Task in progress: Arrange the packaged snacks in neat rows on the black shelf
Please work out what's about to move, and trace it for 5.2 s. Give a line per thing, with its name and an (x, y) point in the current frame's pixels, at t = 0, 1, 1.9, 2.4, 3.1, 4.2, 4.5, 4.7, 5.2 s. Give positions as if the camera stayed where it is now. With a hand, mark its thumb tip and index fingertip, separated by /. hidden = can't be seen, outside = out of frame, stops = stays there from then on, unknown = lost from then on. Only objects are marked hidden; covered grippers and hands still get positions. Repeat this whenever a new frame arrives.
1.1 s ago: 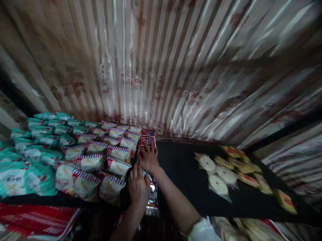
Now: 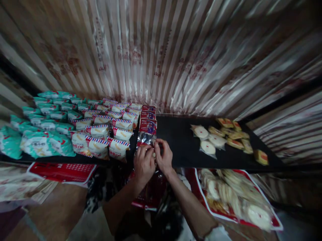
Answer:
red and silver foil snack packet: hidden hidden (140, 194) (155, 177) (148, 145) (147, 142) (144, 144) stops
right hand: (157, 145)/(155, 142) (141, 193)/(136, 183) (146, 205)/(143, 202) (163, 177)/(159, 175) (155, 148)/(154, 147) (160, 133)/(159, 127) (142, 124)/(145, 117) stops

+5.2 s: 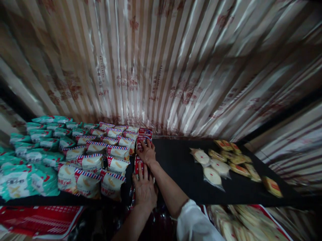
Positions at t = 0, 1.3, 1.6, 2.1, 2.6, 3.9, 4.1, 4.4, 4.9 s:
red and silver foil snack packet: hidden hidden hidden hidden (136, 235) (163, 171) (155, 149) (149, 139) (145, 135)
left hand: (155, 184)/(152, 170) (153, 201)/(152, 192) (127, 238)/(130, 230) unknown
right hand: (137, 151)/(140, 141) (174, 202)/(171, 194) (144, 237)/(139, 231) outside/(133, 234) outside/(129, 237) (167, 169)/(164, 167) (158, 148)/(158, 148) (153, 138)/(154, 134) (149, 135)/(149, 132)

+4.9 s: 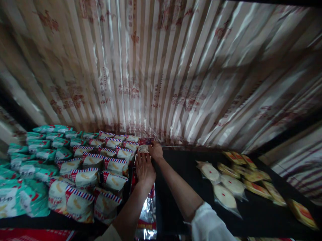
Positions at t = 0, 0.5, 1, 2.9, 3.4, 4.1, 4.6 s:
red and silver foil snack packet: hidden hidden hidden outside outside (154, 210) (151, 165)
left hand: (150, 165)/(148, 154) (150, 162)/(148, 155) (152, 171)/(153, 162) outside outside (141, 239)/(138, 216) (150, 200)/(151, 182)
right hand: (150, 146)/(150, 142) (150, 148)/(150, 144) (155, 152)/(154, 147) outside outside (163, 217)/(158, 213) (157, 160)/(155, 160)

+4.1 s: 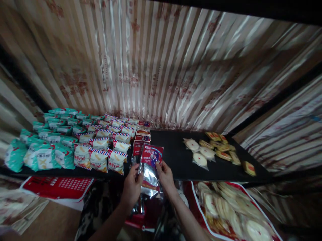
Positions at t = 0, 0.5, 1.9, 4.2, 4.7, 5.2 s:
red and silver foil snack packet: (150, 169) (148, 140) (143, 133) stops
left hand: (142, 174)/(140, 165) (148, 157)/(149, 146) (144, 144)/(144, 140) unknown
right hand: (156, 162)/(153, 162) (153, 134)/(152, 135) (142, 131)/(143, 127) unknown

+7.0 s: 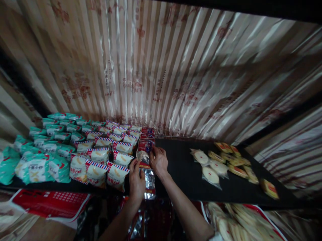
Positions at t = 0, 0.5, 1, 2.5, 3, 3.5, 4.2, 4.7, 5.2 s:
red and silver foil snack packet: hidden hidden hidden hidden hidden hidden (130, 230) (152, 197) (148, 168)
left hand: (140, 170)/(141, 160) (140, 171)/(141, 160) (141, 172)/(141, 161) (130, 223)/(136, 217) unknown
right hand: (153, 153)/(152, 147) (152, 155)/(153, 148) (146, 150)/(147, 144) (144, 218)/(140, 221) (130, 221)/(126, 210) (127, 229)/(127, 209) outside (162, 204)/(155, 198) (155, 163)/(155, 159)

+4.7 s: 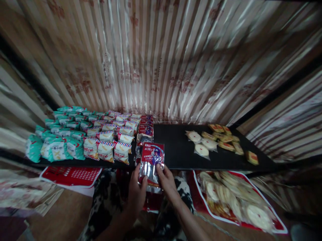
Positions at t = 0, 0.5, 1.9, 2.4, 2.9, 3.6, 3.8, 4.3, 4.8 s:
red and silver foil snack packet: (151, 165) (148, 146) (145, 144) stops
red and silver foil snack packet: hidden hidden hidden hidden hidden (140, 183) (140, 188) (150, 186) (160, 132)
left hand: (144, 177)/(140, 165) (144, 153)/(142, 144) (145, 156)/(146, 149) (133, 192)/(134, 186) unknown
right hand: (158, 165)/(153, 163) (152, 140)/(153, 138) (144, 139)/(145, 132) (145, 184)/(142, 183) unknown

